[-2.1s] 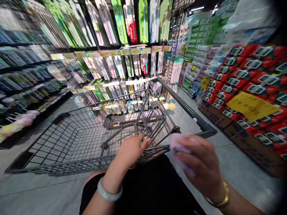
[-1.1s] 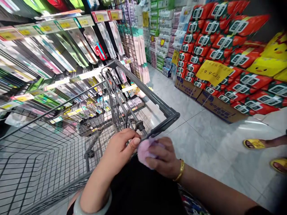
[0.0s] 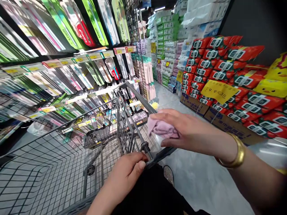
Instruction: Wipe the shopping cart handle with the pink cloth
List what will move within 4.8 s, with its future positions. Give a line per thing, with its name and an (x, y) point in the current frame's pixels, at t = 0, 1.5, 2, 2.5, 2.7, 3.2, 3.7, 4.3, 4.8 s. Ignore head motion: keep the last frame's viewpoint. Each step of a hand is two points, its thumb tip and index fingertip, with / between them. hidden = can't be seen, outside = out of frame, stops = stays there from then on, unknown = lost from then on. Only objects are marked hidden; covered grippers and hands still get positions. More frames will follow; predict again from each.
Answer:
pink cloth: (161, 127) (128, 86) (113, 101) (114, 116) (117, 124) (85, 141) (93, 151) (118, 111) (119, 125)
black wire shopping cart: (87, 152) (86, 140) (87, 148) (81, 152) (75, 157) (19, 198) (55, 191) (82, 157) (80, 158)
right hand: (161, 136)/(151, 113) (126, 86)/(129, 82) (117, 102)/(113, 104) (119, 112)/(114, 115) (123, 118)/(119, 122) (79, 144)/(78, 138) (110, 99)/(114, 96) (129, 99)/(132, 94) (129, 100)/(132, 93)

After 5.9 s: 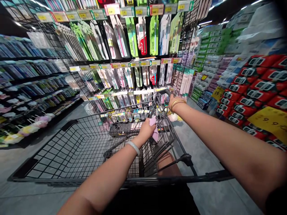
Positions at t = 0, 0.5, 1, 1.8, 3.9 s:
pink cloth: (154, 127) (153, 131) (154, 126) (154, 129) (144, 123)
black wire shopping cart: (119, 146) (120, 146) (120, 146) (118, 149) (121, 140)
left hand: (154, 125)/(152, 123) (153, 126)/(151, 124) (154, 124)/(153, 121) (155, 122)/(153, 121) (146, 120)/(144, 118)
right hand: (168, 110)/(172, 94) (165, 106)/(171, 95) (153, 111)/(153, 109) (153, 108)/(153, 110) (149, 106)/(152, 109)

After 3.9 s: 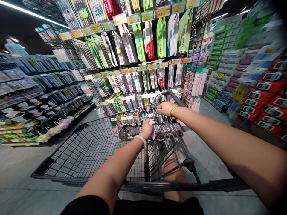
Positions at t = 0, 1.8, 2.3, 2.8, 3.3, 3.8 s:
pink cloth: (152, 128) (163, 168) (125, 175) (133, 179) (157, 178) (132, 175)
black wire shopping cart: (128, 146) (133, 144) (129, 148) (118, 155) (121, 161) (122, 163)
left hand: (154, 125)/(151, 123) (167, 163)/(169, 153) (129, 183)/(135, 172) (139, 176)/(138, 175) (154, 183)/(154, 172) (128, 179)/(127, 174)
right hand: (157, 111)/(160, 114) (158, 112)/(160, 113) (159, 112)/(161, 113) (143, 148)/(145, 146) unknown

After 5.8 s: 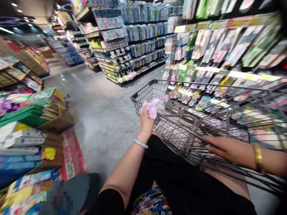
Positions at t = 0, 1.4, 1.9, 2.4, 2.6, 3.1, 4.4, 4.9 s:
pink cloth: (152, 109) (185, 133) (189, 134) (173, 129) (181, 128) (193, 140) (166, 110) (168, 117)
black wire shopping cart: (197, 122) hidden (170, 114) (195, 114) (188, 113) (189, 113) (198, 114) (195, 114)
left hand: (151, 114)/(149, 106) (175, 116)/(173, 110) (187, 129)/(179, 117) (168, 109)/(168, 102) (170, 114)/(170, 109) (172, 115)/(171, 112) (160, 112)/(166, 106) (161, 117)/(167, 111)

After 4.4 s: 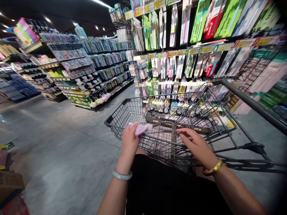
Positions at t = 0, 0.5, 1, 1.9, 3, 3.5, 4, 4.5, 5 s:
pink cloth: (142, 129) (146, 135) (148, 135) (161, 141) (122, 132) (135, 139) (152, 146) (163, 152) (190, 144)
left hand: (137, 133)/(141, 125) (139, 138)/(144, 129) (143, 136)/(145, 131) (158, 146)/(156, 135) (125, 134)/(121, 133) (137, 142)/(132, 138) (153, 148)/(148, 143) (161, 150)/(167, 148) (177, 140)/(177, 138)
right hand: (181, 134)/(176, 132) (175, 140)/(173, 137) (175, 141)/(172, 138) (174, 142)/(172, 139) (173, 144)/(173, 140) (173, 143)/(173, 140) (173, 142)/(173, 140) (163, 175)/(161, 157) (191, 157)/(184, 156)

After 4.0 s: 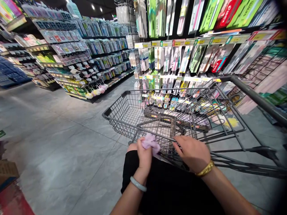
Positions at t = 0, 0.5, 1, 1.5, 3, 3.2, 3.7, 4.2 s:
pink cloth: (151, 143) (164, 151) (193, 145) (183, 158) outside outside outside outside
black wire shopping cart: (166, 121) (171, 120) (171, 118) (169, 121) (177, 120) (174, 120) (184, 121) (185, 122)
left hand: (151, 146)/(146, 140) (162, 150)/(168, 147) (181, 140)/(179, 137) (186, 144)/(179, 137) (256, 153)/(233, 144) (243, 149)/(219, 151) (234, 149)/(215, 154) (226, 158)/(211, 167)
right hand: (175, 141)/(175, 139) (162, 175)/(162, 157) (194, 158)/(187, 157) (187, 163)/(181, 164) outside outside outside outside

